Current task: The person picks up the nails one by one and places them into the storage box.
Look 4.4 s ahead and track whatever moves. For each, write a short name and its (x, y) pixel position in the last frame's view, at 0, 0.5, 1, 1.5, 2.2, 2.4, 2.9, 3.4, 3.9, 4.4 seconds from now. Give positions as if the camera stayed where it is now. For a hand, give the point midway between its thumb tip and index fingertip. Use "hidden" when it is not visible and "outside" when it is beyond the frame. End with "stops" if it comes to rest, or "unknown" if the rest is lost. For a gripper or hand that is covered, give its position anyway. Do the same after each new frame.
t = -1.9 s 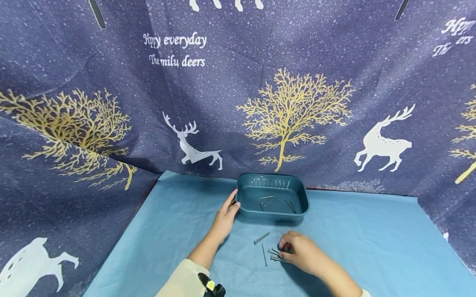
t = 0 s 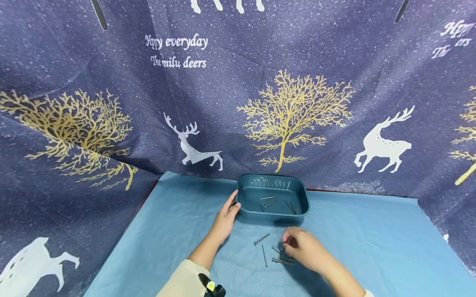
short dark metal nail: (282, 242) (282, 235) (279, 222) (280, 219) (281, 211) (281, 206) (282, 200) (283, 197) (275, 207) (275, 207)
right hand: (283, 247) (282, 239) (282, 230) (280, 223) (280, 215) (281, 212) (282, 205) (283, 202) (285, 194) (285, 199)

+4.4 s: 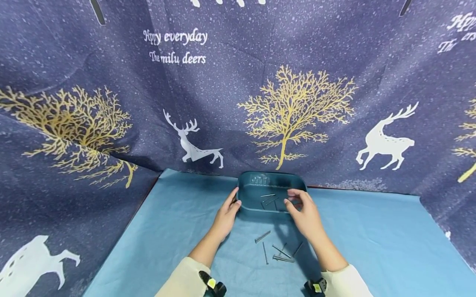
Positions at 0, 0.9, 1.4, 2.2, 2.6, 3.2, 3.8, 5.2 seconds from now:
right hand: (286, 197) (281, 207) (278, 213) (270, 224) (266, 231) (261, 236) (259, 235) (262, 242)

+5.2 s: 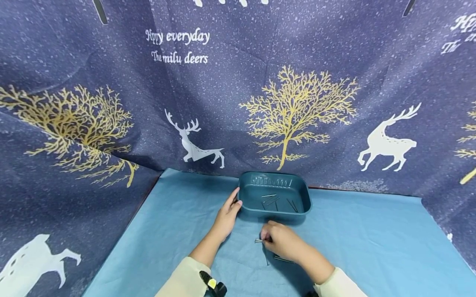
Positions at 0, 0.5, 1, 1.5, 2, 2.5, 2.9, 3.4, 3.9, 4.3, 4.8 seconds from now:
thin steel nail: (260, 239) (261, 236) (262, 232) (265, 227) (268, 221) (272, 211) (277, 202) (282, 195) (267, 205) stops
right hand: (263, 242) (263, 240) (264, 235) (266, 230) (268, 224) (272, 214) (278, 207) (282, 200) (285, 195) stops

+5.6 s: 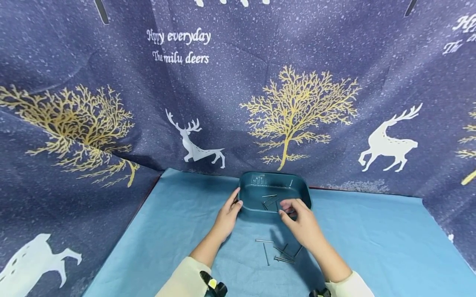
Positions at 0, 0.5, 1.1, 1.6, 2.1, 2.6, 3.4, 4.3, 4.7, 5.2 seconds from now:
long steel nail: (264, 241) (264, 241) (264, 241) (264, 241) (264, 241) (263, 241) (262, 240) (265, 224) (267, 220) (272, 211)
right hand: (279, 209) (275, 216) (270, 227) (267, 236) (267, 241) (268, 243) (268, 242) (270, 230) (271, 226) (277, 220)

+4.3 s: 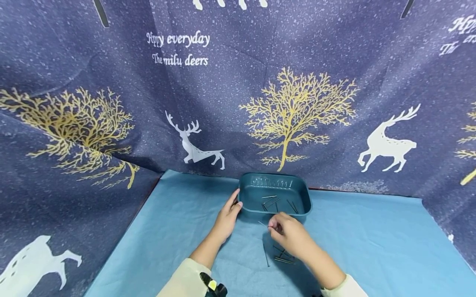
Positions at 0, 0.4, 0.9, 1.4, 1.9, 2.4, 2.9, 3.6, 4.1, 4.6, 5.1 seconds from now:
long steel nail: (265, 224) (267, 221) (271, 212) (274, 208) (279, 202) (282, 195) (272, 202) stops
right hand: (270, 231) (271, 226) (277, 220) (279, 216) (282, 208) (285, 200) (287, 194) (288, 197) (284, 203) (282, 210) (281, 216)

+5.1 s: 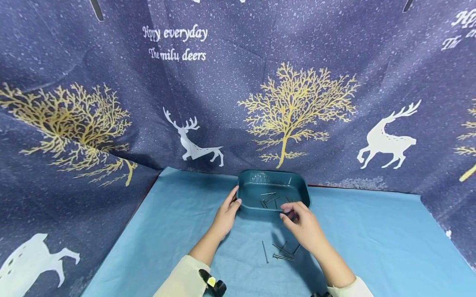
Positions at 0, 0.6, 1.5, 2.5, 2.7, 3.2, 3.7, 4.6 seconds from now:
right hand: (280, 213) (280, 218) (278, 236) (283, 253) (284, 252) (284, 252) (284, 251) (284, 244)

